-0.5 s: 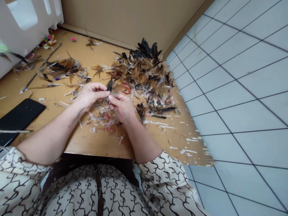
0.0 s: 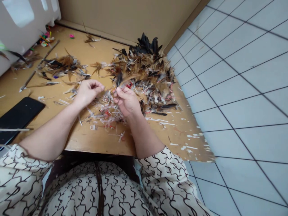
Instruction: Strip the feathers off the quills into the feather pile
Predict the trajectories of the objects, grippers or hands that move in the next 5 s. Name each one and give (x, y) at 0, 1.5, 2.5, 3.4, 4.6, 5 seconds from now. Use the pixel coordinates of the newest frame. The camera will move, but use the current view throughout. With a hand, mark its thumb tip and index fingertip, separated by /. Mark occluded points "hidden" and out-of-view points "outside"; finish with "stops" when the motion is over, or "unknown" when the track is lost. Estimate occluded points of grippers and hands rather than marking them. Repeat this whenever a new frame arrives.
small bunch of brown and black feathers: (120, 83) (112, 87) (102, 93) (120, 83) (111, 90) (118, 83)
left hand: (106, 88)/(103, 90) (112, 90)/(107, 89) (112, 95)/(106, 94) unknown
right hand: (112, 87)/(117, 91) (107, 91)/(113, 95) (102, 98)/(105, 101) (113, 88)/(115, 93) (103, 93)/(106, 98) (109, 89)/(113, 95)

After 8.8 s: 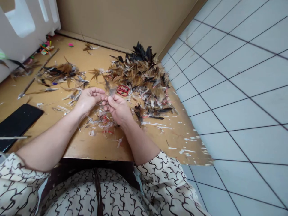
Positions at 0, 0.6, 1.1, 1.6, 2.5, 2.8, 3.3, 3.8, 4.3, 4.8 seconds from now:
small bunch of brown and black feathers: (111, 92) (122, 86) (123, 85) (123, 86) (119, 88) (114, 91) (112, 92) (121, 88) (117, 89) (114, 91)
left hand: (107, 97)/(104, 93) (108, 95)/(106, 96) (110, 98)/(106, 98) (109, 99)/(106, 98) (108, 93)/(104, 92) (113, 96)/(107, 95) (113, 99)/(107, 96) (96, 90)/(93, 91) (93, 100)/(91, 99) (105, 92)/(100, 91)
right hand: (105, 95)/(108, 99) (115, 90)/(117, 94) (116, 90)/(118, 93) (116, 90)/(118, 94) (113, 92)/(115, 94) (108, 94)/(110, 97) (106, 94)/(107, 100) (113, 91)/(115, 96) (111, 92)/(112, 97) (109, 93)/(109, 98)

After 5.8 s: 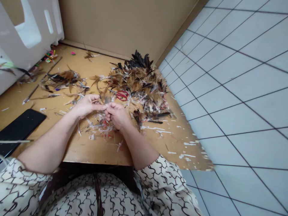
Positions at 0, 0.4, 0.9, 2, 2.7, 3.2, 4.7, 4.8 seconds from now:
small bunch of brown and black feathers: (105, 101) (98, 101) (99, 99) (102, 105) (92, 95) (90, 93) (87, 91) (88, 91)
left hand: (110, 109)/(102, 106) (107, 105)/(102, 105) (109, 103)/(102, 103) (105, 104)/(107, 108) (97, 93)/(96, 97) (97, 89)/(95, 93) (93, 89)/(92, 91) (93, 90)/(93, 92)
right hand: (103, 104)/(107, 109) (103, 103)/(104, 110) (104, 105)/(103, 109) (107, 106)/(106, 110) (98, 112)/(100, 114) (99, 116)/(98, 118) (106, 104)/(106, 103) (109, 107)/(109, 108)

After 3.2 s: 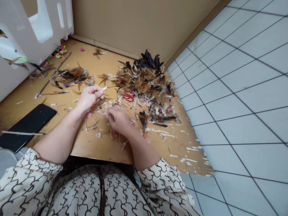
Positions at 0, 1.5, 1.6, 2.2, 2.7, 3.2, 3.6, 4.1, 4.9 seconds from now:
small bunch of brown and black feathers: (100, 94) (98, 91) (99, 91) (106, 98) (112, 108) (109, 104) (105, 98) (113, 108) (112, 107)
left hand: (108, 90)/(105, 93) (103, 89)/(102, 91) (103, 90)/(103, 92) (112, 95)/(110, 97) (118, 107)/(117, 108) (115, 103)/(112, 105) (112, 94)/(110, 97) (121, 110)/(116, 109) (118, 107)/(115, 105)
right hand: (106, 115)/(105, 118) (115, 105)/(114, 104) (117, 108)/(118, 109) (118, 113)/(118, 117) (115, 114)/(117, 116) (117, 112)/(118, 112) (118, 110)/(120, 111) (116, 111)/(119, 111) (115, 110)/(116, 110)

